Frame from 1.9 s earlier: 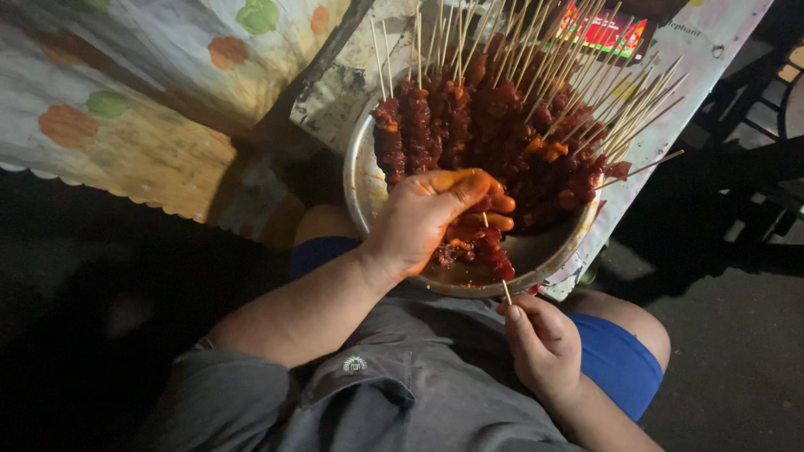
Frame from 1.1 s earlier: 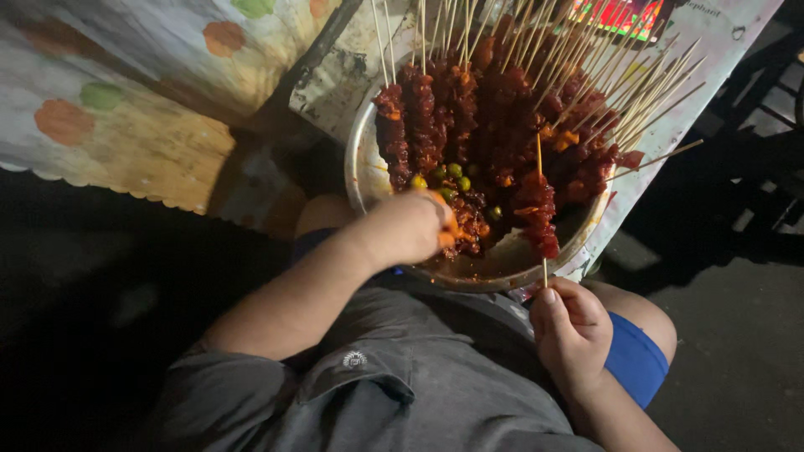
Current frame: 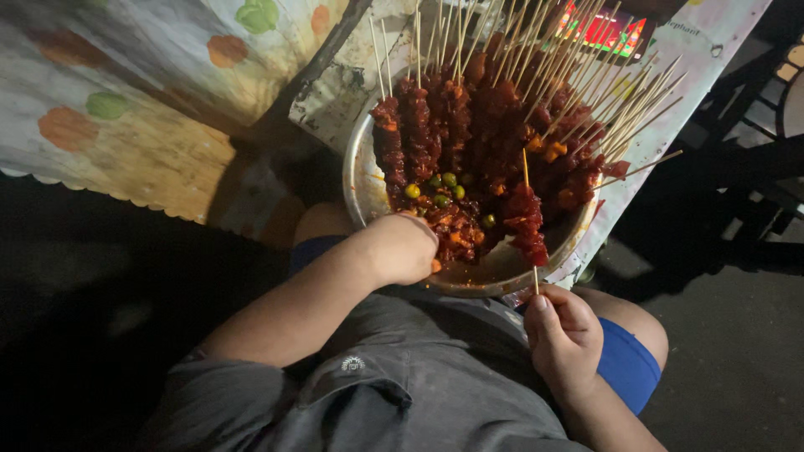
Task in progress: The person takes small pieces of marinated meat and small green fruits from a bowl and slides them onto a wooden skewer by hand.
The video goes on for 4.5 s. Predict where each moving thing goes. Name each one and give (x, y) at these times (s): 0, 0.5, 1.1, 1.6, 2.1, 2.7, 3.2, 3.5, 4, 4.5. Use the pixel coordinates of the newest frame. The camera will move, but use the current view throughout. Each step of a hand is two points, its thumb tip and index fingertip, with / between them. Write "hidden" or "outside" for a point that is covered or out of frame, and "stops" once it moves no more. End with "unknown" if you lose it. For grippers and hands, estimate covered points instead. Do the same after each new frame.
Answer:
wooden skewer loaded with red meat: (530, 241) (533, 240) (490, 255) (485, 256) (487, 254) (494, 259) (510, 250) (521, 245) (523, 244) (528, 246)
dark red marinated meat piece: hidden (448, 252) (442, 180) (436, 193) (451, 200) (474, 220) (487, 196) (507, 187) (509, 187) (514, 188)
left hand: (436, 265)/(417, 258) (452, 266)/(457, 265) (436, 155)/(453, 152) (445, 174)/(453, 167) (449, 174)/(454, 174) (472, 203)/(478, 197) (451, 187)/(460, 173) (407, 170)/(404, 166) (390, 198)/(393, 200) (387, 199)/(389, 196)
right hand: (541, 300)/(529, 297) (541, 301)/(529, 298) (513, 312)/(504, 307) (510, 308)/(500, 306) (513, 308)/(503, 305) (515, 314)/(507, 310) (526, 308)/(515, 306) (537, 304)/(524, 301) stops

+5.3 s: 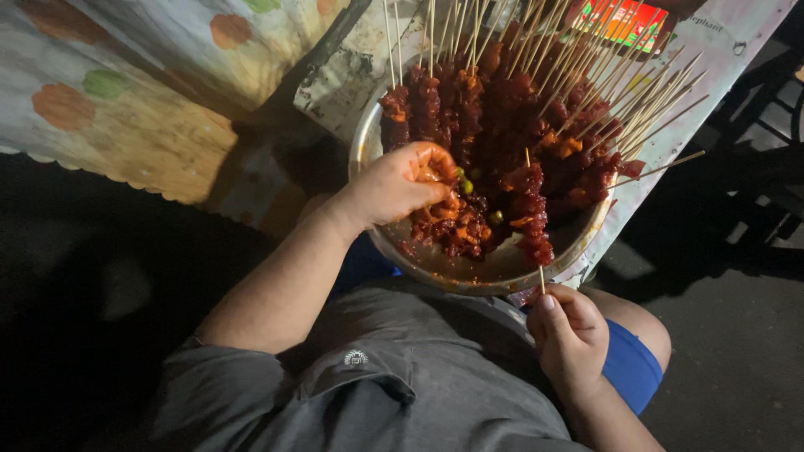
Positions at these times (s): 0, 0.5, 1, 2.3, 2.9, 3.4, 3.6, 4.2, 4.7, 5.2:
wooden skewer loaded with red meat: (535, 240) (508, 248) (497, 252) (505, 254) (510, 254) (511, 238) (509, 221) (505, 228) (509, 235) (510, 233)
dark red marinated meat piece: (524, 181) (488, 194) hidden hidden hidden hidden hidden hidden hidden hidden
small red marinated meat piece: (436, 171) (448, 161) (458, 166) (483, 187) (489, 187) (497, 172) (493, 153) stops
left hand: (445, 191)/(456, 176) (443, 136)/(459, 139) (453, 146)/(460, 142) (470, 175)/(480, 176) (477, 186)/(494, 176) (516, 242)/(526, 232) (512, 234)/(519, 217) (519, 252)/(524, 241) (509, 222)/(522, 225) (510, 233)/(526, 219)
right hand: (550, 300)/(538, 298) (531, 307)/(518, 308) (521, 310)/(509, 309) (525, 307)/(513, 307) (529, 312)/(519, 311) (527, 302)/(517, 302) (527, 302)/(518, 297) (517, 310)/(513, 303) (525, 305)/(517, 302) (527, 307)/(516, 303)

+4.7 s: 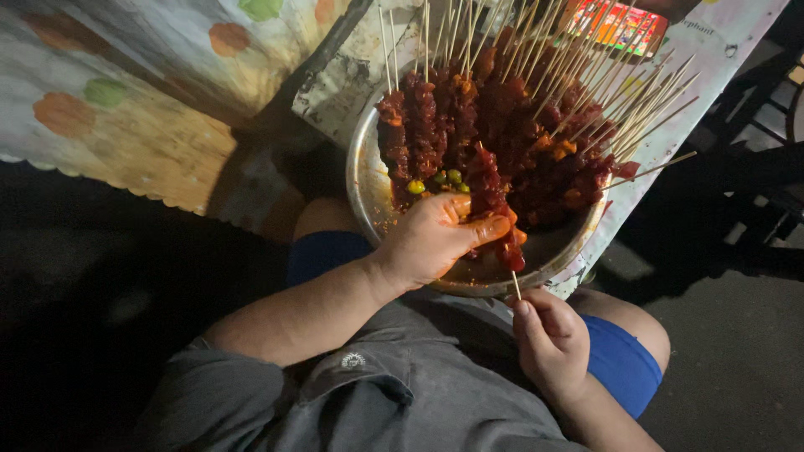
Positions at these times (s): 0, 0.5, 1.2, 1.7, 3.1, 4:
wooden skewer loaded with red meat: (504, 236) (505, 234) (498, 243) (498, 241) (497, 249) (482, 255)
small red marinated meat piece: (482, 158) (484, 157) (473, 169) (470, 163) (469, 176) hidden
left hand: (503, 222)/(516, 226) (504, 234)/(520, 219) (493, 208)/(506, 208) (503, 239)/(511, 225) (487, 219)/(497, 172) (476, 233)/(489, 222)
right hand: (521, 306)/(513, 303) (523, 307)/(513, 304) (518, 311)/(510, 308) (521, 309)/(512, 306) (522, 314)/(512, 309) (530, 316)/(502, 316)

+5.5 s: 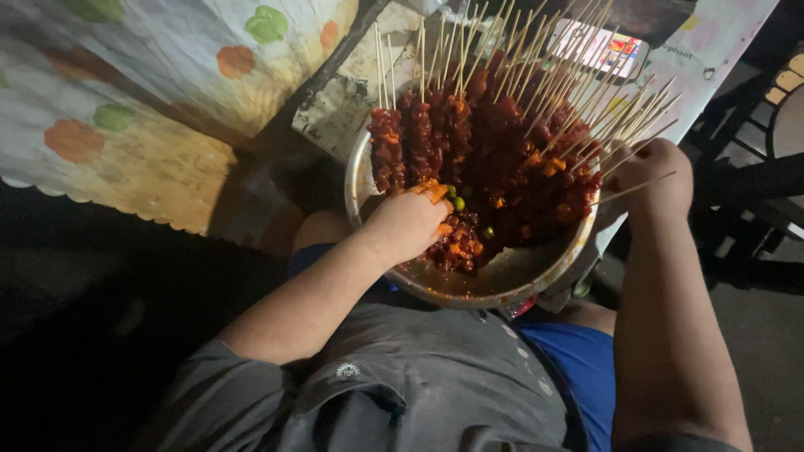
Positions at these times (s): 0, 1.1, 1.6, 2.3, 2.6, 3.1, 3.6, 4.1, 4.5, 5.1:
thin wooden skewer: hidden hidden (712, 280) (687, 258) (686, 259) (681, 254) (681, 256) (677, 253) stops
left hand: (445, 230)/(442, 216) (450, 214)/(448, 200) (460, 257)/(480, 228) (407, 199)/(410, 202) (416, 218)/(420, 218) (441, 240)/(443, 242) (433, 230)/(437, 223) (459, 231)/(479, 212) (423, 219)/(437, 217) (406, 221)/(423, 217)
right hand: (621, 150)/(625, 163) (778, 160)/(754, 147) (666, 312)/(659, 303) (652, 297)/(647, 289) (650, 299)/(649, 291) (648, 295)/(646, 287) stops

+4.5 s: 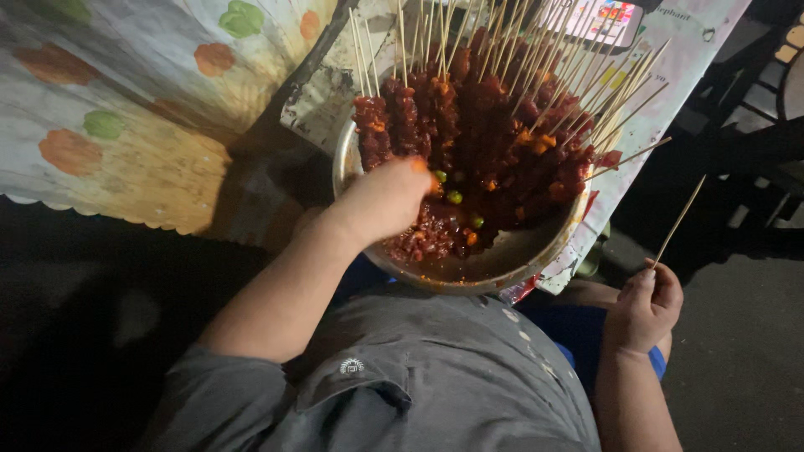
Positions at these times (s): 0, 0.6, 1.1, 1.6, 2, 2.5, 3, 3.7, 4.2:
thin wooden skewer: (676, 226) (677, 223) (678, 223) (675, 226) (674, 226) (673, 224) (676, 225) (703, 230) (504, 239)
left hand: (412, 205)/(427, 202) (396, 209)/(414, 204) (369, 180)/(382, 178) (393, 197)/(399, 191) (473, 236)/(477, 226) (459, 240)/(458, 234) (427, 212)/(423, 201) (426, 202)/(433, 173) (426, 168)/(442, 175)
right hand: (649, 271)/(647, 263) (649, 270)/(646, 263) (649, 270)/(645, 263) (649, 269)/(645, 262) (647, 268)/(645, 261) (648, 271)/(646, 264) (648, 271)/(644, 264) (659, 279)/(650, 270) (517, 303)/(508, 292)

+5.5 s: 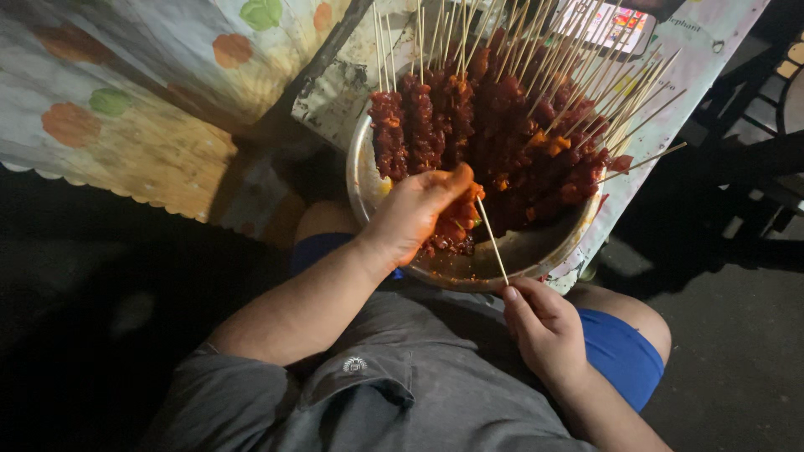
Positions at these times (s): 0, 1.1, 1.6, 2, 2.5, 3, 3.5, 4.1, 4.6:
thin wooden skewer: (492, 242) (514, 235) (509, 236) (492, 246) (487, 251) (501, 253) (507, 250) (505, 246) (513, 237)
orange marinated fatty meat piece: (472, 193) (501, 223) (498, 218) (479, 212) (474, 215) (488, 218) (496, 214) (500, 221) (514, 240)
left hand: (462, 172)/(478, 193) (501, 228)/(505, 224) (479, 212)/(486, 201) (476, 188)/(485, 175) (483, 185)/(492, 175) (484, 213)/(500, 196) (465, 168)/(505, 205) (495, 244)/(480, 235) (493, 221)/(496, 220)
right hand: (508, 294)/(498, 284) (523, 290)/(513, 286) (521, 291)/(512, 288) (511, 299)/(502, 291) (514, 308)/(505, 307) (519, 308)/(512, 302) (521, 304)/(513, 297) (517, 301)/(509, 292) (522, 293)/(514, 289)

